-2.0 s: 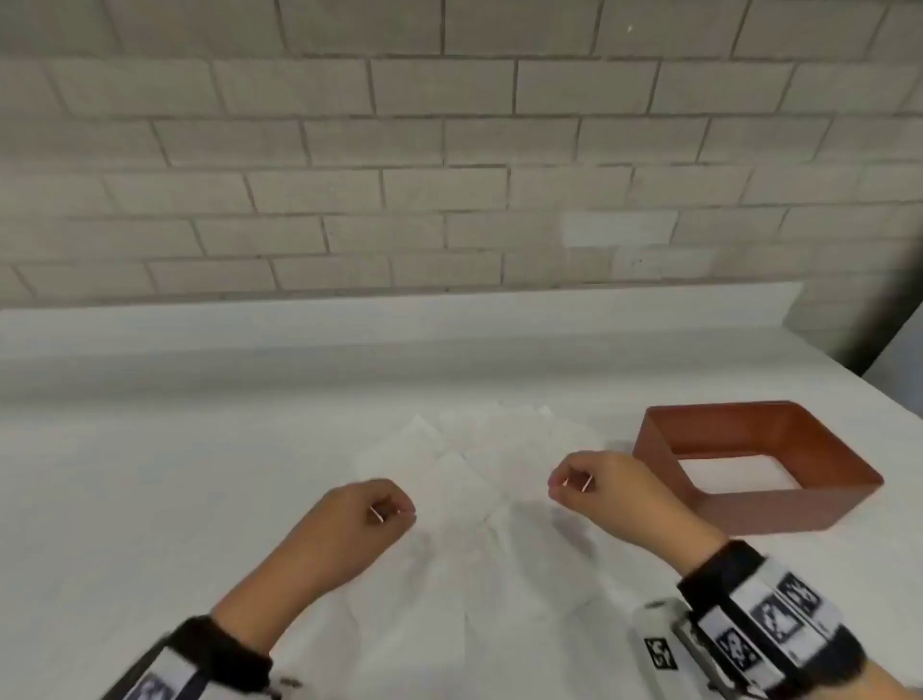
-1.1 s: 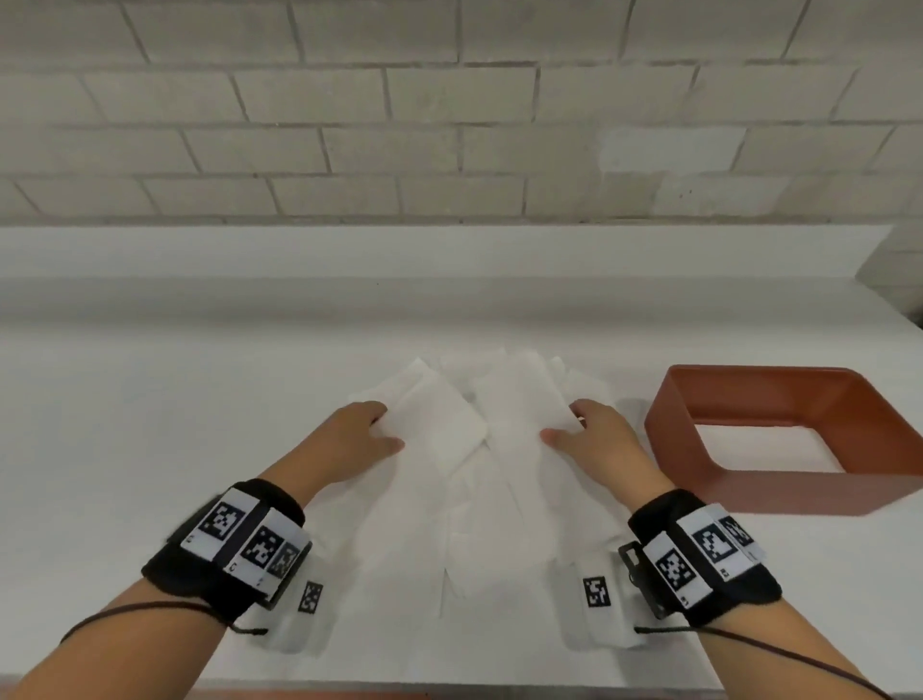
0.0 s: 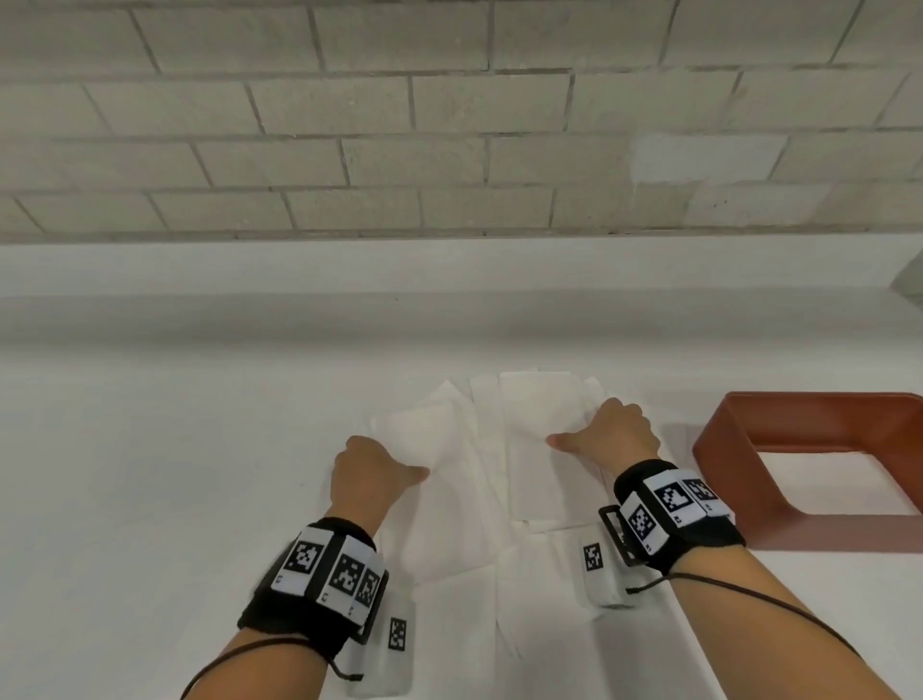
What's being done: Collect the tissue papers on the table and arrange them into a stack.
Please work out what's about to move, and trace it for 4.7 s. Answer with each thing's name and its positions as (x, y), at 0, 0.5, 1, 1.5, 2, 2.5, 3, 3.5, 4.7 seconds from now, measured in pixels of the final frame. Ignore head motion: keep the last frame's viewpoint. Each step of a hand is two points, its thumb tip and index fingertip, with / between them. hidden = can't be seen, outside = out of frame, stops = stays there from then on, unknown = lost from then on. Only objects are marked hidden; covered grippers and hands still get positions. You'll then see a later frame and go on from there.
stack of white tissue papers: (548, 445) (550, 440) (600, 396) (614, 437) (544, 448) (543, 444) (557, 421) (577, 419) (614, 430)
bunch of white tissue papers: (433, 483) (434, 485) (398, 445) (449, 532) (441, 535) (445, 531) (422, 501) (443, 480) (467, 538)
left hand: (429, 469)/(377, 462) (432, 472)/(403, 463) (393, 416)/(386, 404) (448, 512)/(402, 489) (448, 510)/(402, 488) (445, 508)/(423, 492) (402, 460)/(384, 450) (439, 475)/(392, 459) (474, 505)/(429, 457)
right hand: (547, 438)/(601, 422) (547, 441)/(579, 418) (608, 389)/(620, 373) (626, 419)/(627, 406) (550, 443)/(582, 445) (550, 448)/(581, 426) (570, 410)/(577, 390) (588, 404)/(597, 383) (623, 410)/(628, 389)

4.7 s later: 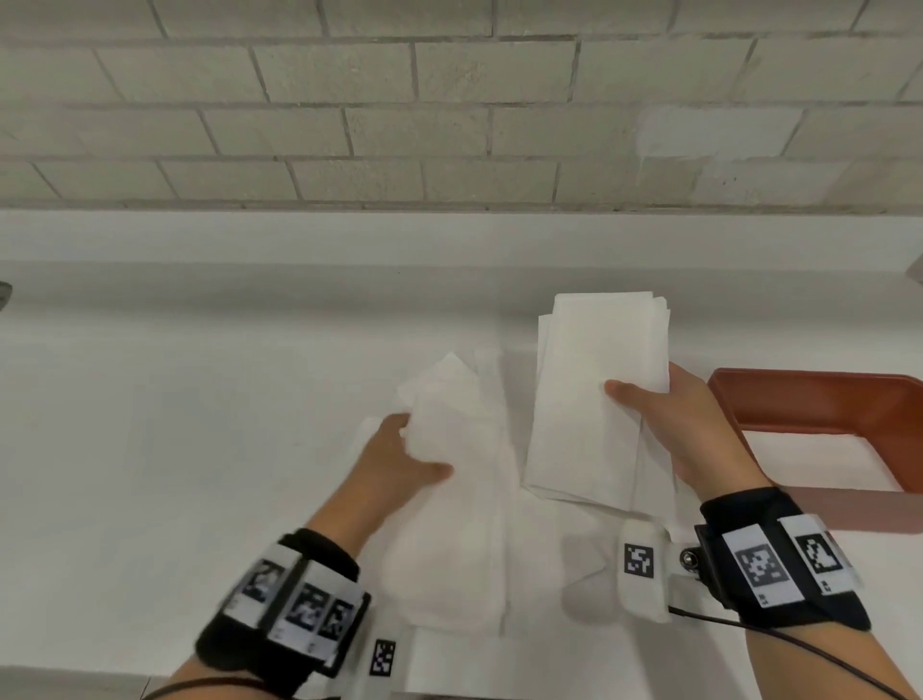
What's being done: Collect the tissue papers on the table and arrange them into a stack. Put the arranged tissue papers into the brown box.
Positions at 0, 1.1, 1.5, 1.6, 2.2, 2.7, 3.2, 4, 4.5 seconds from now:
stack of white tissue papers: (600, 401) (537, 399) (589, 369) (626, 354) (837, 337) (908, 362) (913, 351) (883, 356) (895, 366)
left hand: (459, 467)/(419, 422) (464, 309)/(522, 324) (533, 311)/(564, 312) (573, 301)/(603, 300) (804, 267)/(812, 269) (886, 289)/(883, 295) (842, 287)/(847, 287) (868, 308)/(858, 319) (843, 292)/(869, 302)
right hand: (608, 380)/(617, 361) (556, 375)/(566, 340) (626, 355)/(690, 305) (655, 349)/(707, 318) (885, 316)/(876, 296) outside outside outside outside

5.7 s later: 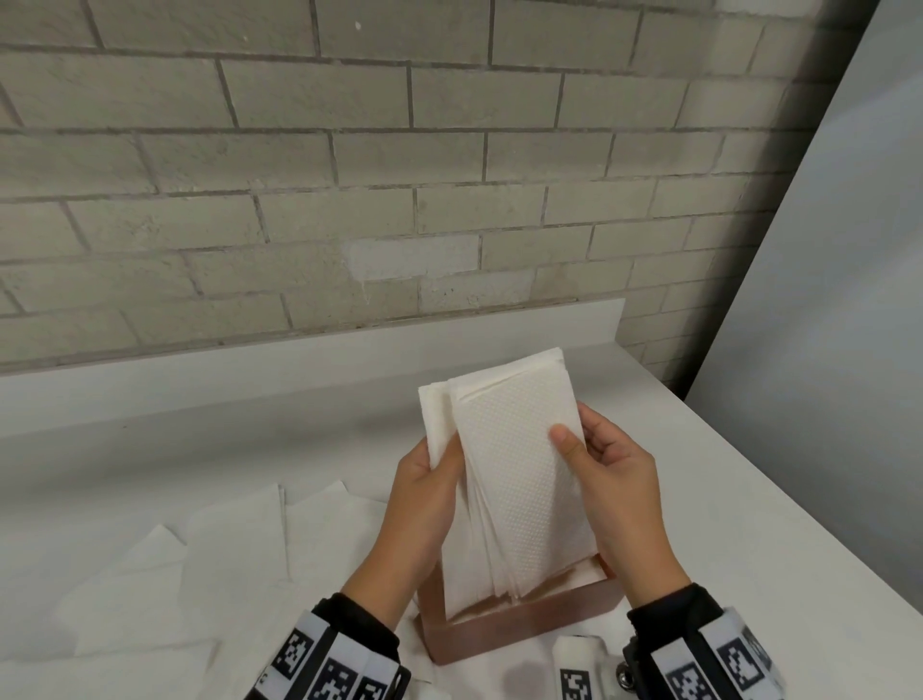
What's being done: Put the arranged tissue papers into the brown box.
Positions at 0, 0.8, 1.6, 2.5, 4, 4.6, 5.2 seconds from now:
left hand: (468, 423)/(491, 430) (443, 394)/(486, 397) (483, 435)/(483, 416) (441, 421)/(477, 412) (443, 413)/(475, 409) (446, 425)/(483, 421) (495, 433)/(498, 414)
right hand: (558, 430)/(566, 394) (551, 428)/(551, 415) (517, 449)/(545, 413) (521, 471)/(528, 437) (537, 443)/(549, 429) (538, 442)/(546, 416) (527, 452)/(541, 423)

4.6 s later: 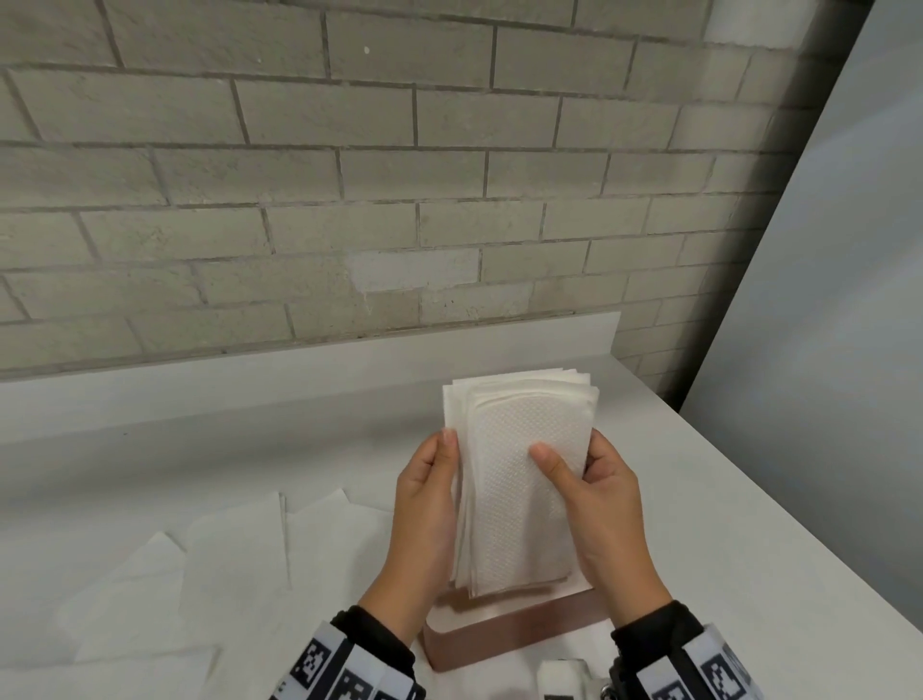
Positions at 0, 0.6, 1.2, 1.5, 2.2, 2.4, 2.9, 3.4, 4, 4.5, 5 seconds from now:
stack of white tissue papers: (519, 482) (520, 480) (529, 478) (525, 477) (512, 487) (515, 486) (517, 480) (522, 473) (522, 481) (519, 489) (510, 463)
left hand: (450, 432)/(485, 429) (497, 440)/(499, 421) (519, 454)/(492, 408) (530, 454)/(499, 415) (496, 433)/(450, 385) (507, 470)/(484, 422) (511, 454)/(478, 410) (503, 440)/(480, 385) (520, 481)/(487, 439) (498, 464)/(515, 453) (480, 432)/(430, 397)
right hand: (538, 449)/(546, 424) (527, 459)/(540, 431) (541, 465)/(564, 414) (516, 469)/(568, 411) (535, 438)/(592, 377) (515, 475)/(551, 418) (517, 461)/(558, 410) (533, 450)/(552, 396) (524, 472)/(536, 438) (534, 470)/(526, 401) (539, 462)/(543, 433)

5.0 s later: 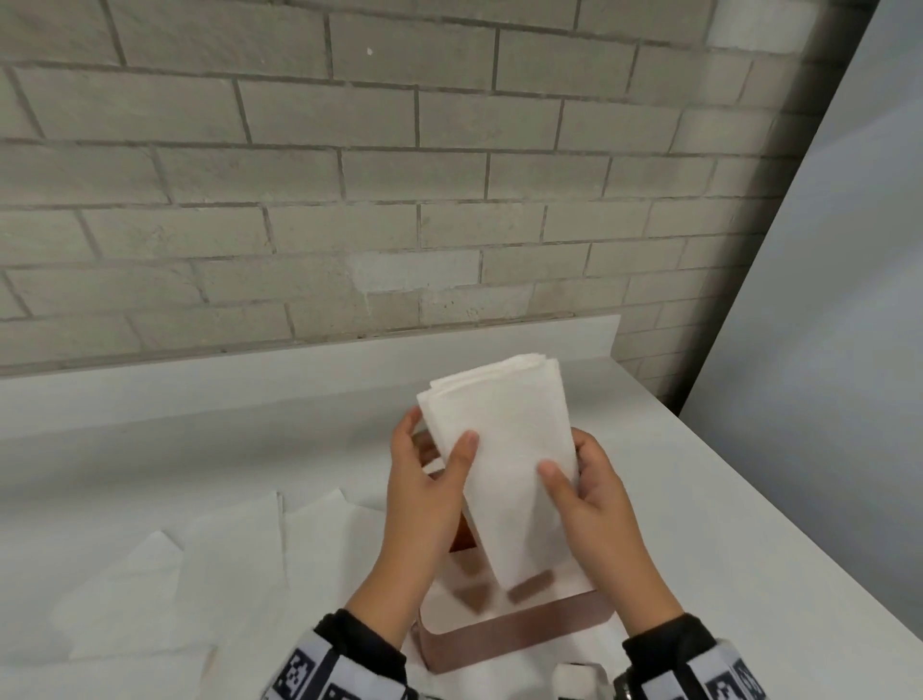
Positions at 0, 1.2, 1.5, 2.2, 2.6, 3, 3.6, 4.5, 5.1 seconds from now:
stack of white tissue papers: (508, 465) (504, 501) (500, 504) (507, 498) (498, 505) (496, 501) (499, 503) (500, 510) (504, 523)
left hand: (478, 433)/(428, 398) (492, 463)/(474, 429) (485, 466)/(455, 422) (495, 473)/(477, 441) (477, 465)/(473, 445) (470, 466)/(465, 444) (486, 476)/(474, 449) (455, 460)/(482, 450) (457, 458)/(491, 462)
right hand: (537, 463)/(541, 434) (530, 474)/(559, 435) (529, 477)/(558, 446) (527, 476)/(526, 445) (507, 479)/(540, 422) (529, 475)/(554, 437) (511, 480)/(525, 460) (523, 474)/(554, 440) (548, 474)/(570, 475)

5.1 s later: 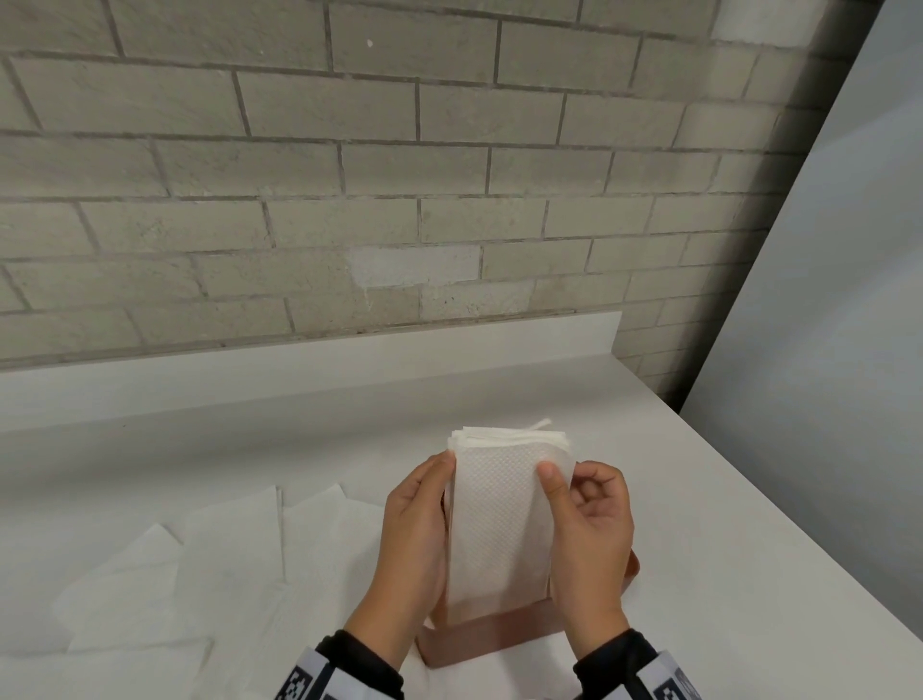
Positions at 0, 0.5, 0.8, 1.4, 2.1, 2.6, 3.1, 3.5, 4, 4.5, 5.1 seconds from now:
stack of white tissue papers: (502, 520) (503, 521) (497, 528) (497, 527) (496, 521) (494, 527) (495, 528) (494, 530) (501, 529) (500, 499) (504, 505)
left hand: (456, 454)/(489, 459) (465, 463)/(495, 467) (470, 471)/(495, 473) (470, 468)/(493, 469) (463, 461)/(485, 465) (477, 467)/(505, 476) (472, 462)/(498, 478) (491, 478)/(501, 474) (467, 461)/(493, 466) (475, 456)/(476, 438) (487, 468)/(481, 439)
right hand: (547, 470)/(568, 472) (530, 473)/(575, 440) (502, 486)/(504, 448) (514, 489)/(515, 480) (526, 499)/(516, 495) (505, 482)/(501, 457) (505, 494)/(520, 478) (510, 491)/(508, 484) (505, 480)/(509, 464) (499, 490)/(525, 447) (516, 476)/(524, 455)

